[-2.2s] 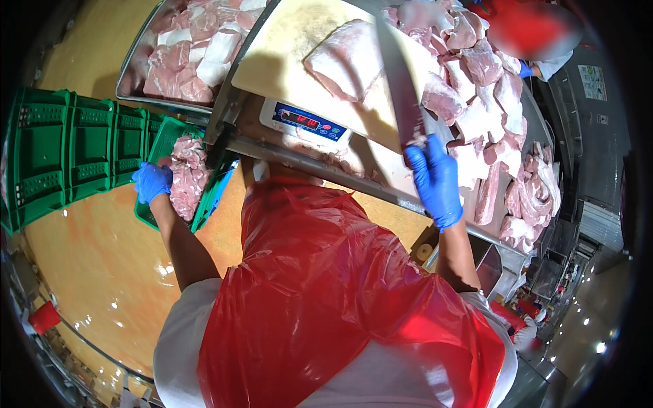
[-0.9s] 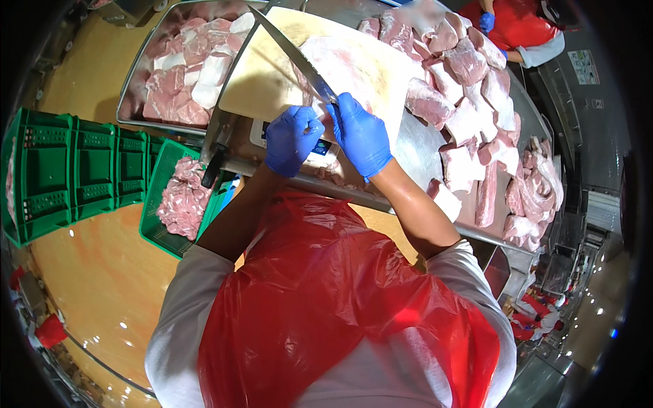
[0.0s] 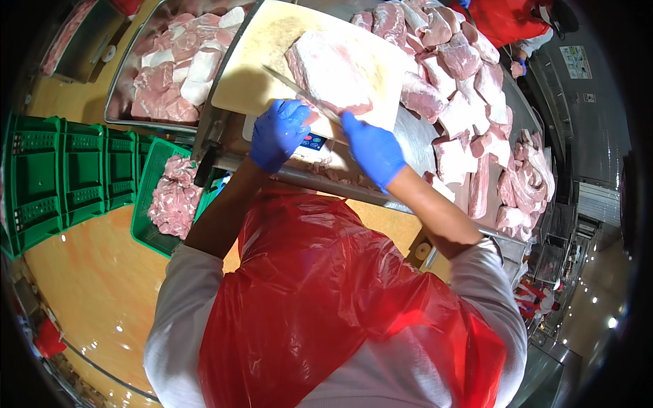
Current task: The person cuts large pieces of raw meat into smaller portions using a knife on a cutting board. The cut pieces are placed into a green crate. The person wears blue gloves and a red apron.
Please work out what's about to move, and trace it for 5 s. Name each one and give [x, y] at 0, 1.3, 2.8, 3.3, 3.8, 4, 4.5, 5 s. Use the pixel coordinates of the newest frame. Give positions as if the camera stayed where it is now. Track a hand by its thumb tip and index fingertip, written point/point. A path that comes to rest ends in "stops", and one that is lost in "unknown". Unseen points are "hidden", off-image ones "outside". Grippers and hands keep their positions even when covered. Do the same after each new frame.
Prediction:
large knife with black handle: [318, 105] [379, 110] [347, 149] [387, 124] [373, 91] [329, 92] [356, 131] [321, 65]
large pork chunk with white fat cap: [329, 71] [329, 71] [329, 71] [329, 71] [310, 65] [306, 69] stops
thin pork trimming strip: hidden hidden hidden hidden hidden hidden [304, 117] [207, 108]
left hand: [305, 127]/[314, 111] [282, 106]/[270, 93] [253, 115]/[230, 103] [161, 146]/[151, 136] [294, 79]/[280, 48] [290, 93]/[283, 88] [269, 103]/[263, 108] [171, 121]/[168, 122]
right hand: [352, 134]/[350, 124] [380, 150]/[385, 142] [379, 180]/[377, 164] [380, 162]/[391, 158] [373, 137]/[382, 130] [347, 132]/[354, 124] [387, 157]/[385, 145] [334, 109]/[342, 100]

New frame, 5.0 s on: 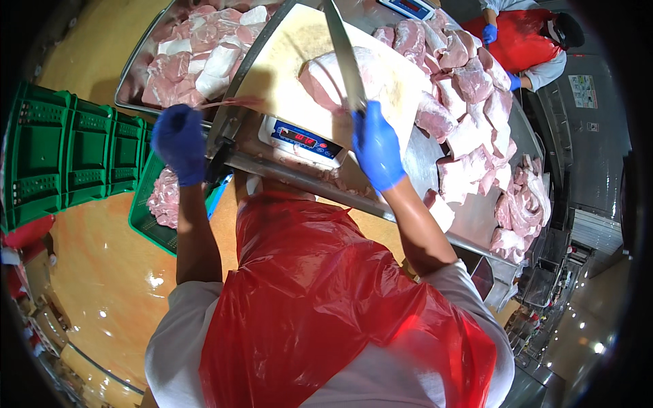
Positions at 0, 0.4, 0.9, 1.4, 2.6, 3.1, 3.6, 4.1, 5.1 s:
large knife with black handle: [350, 76] [337, 112] [367, 95] [320, 96] [436, 145] [414, 155] [379, 108] [397, 138] [363, 138]
large pork chunk with white fat cap: [335, 79] [335, 79] [340, 77] [349, 81] [360, 83] [341, 85] stops
left hand: [191, 111]/[189, 112] [140, 184]/[132, 181] [326, 85]/[313, 74] [300, 85]/[289, 90] [360, 98]/[360, 64] [328, 116]/[336, 99] [310, 102]/[310, 84] [294, 56]/[306, 48] [327, 128]/[317, 92]
right hand: [357, 121]/[366, 114] [363, 159]/[364, 144] [379, 149]/[386, 145] [350, 139]/[349, 122] [418, 175]/[425, 177] [404, 191]/[408, 189] [390, 144]/[396, 145] [413, 164]/[420, 164] [383, 182]/[387, 171]

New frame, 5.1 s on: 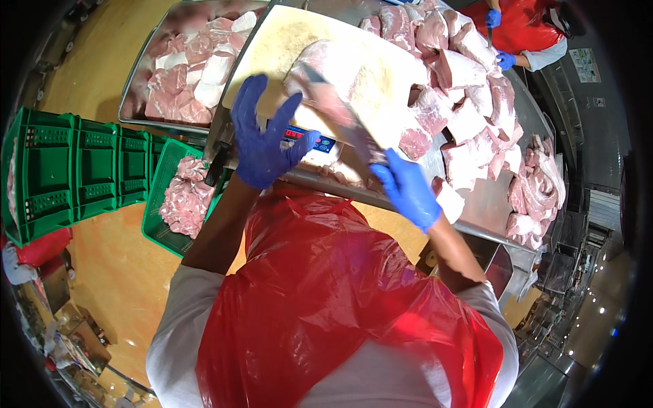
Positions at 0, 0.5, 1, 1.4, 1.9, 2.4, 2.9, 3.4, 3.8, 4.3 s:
large knife with black handle: [352, 128] [274, 161] [308, 69] [388, 159] [314, 106] [407, 123] [419, 102] [332, 82] [334, 107] [332, 88]
left hand: [308, 120]/[290, 86] [116, 191]/[116, 187] [190, 116]/[190, 106] [280, 115]/[276, 98] [289, 102]/[280, 99] [166, 179]/[161, 171] [341, 97]/[334, 58] [301, 84]/[295, 83] [298, 91]/[293, 96] [301, 111]/[299, 100]
right hand: [377, 170]/[381, 160] [320, 178]/[326, 169] [325, 109]/[332, 105] [408, 189]/[411, 183] [343, 143]/[342, 128] [403, 161]/[408, 161] [405, 137]/[406, 136] [346, 120]/[355, 117] [362, 135]/[365, 127] [363, 123]/[367, 118]

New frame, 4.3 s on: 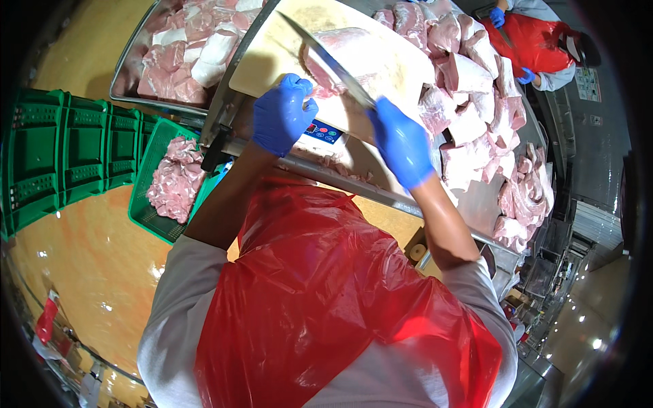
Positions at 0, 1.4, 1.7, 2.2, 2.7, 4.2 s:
large knife with black handle: [347, 80] outside [442, 37] [447, 227] [439, 218] [352, 122]
large pork chunk with white fat cap: [342, 58] [296, 18] hidden hidden hidden hidden
pink pork chunk with partial fat cap: [436, 110] [436, 110] [422, 112] [402, 116] [405, 122] [357, 84]
left hand: [312, 100]/[309, 88] [153, 191]/[150, 185] [192, 96]/[192, 82] [413, 147]/[422, 132] [411, 126]/[423, 114] [316, 109]/[312, 110]
right hand: [375, 119]/[380, 114] outside [431, 43]/[423, 36] [433, 229]/[430, 225] [425, 221]/[422, 216] [383, 158]/[385, 149]

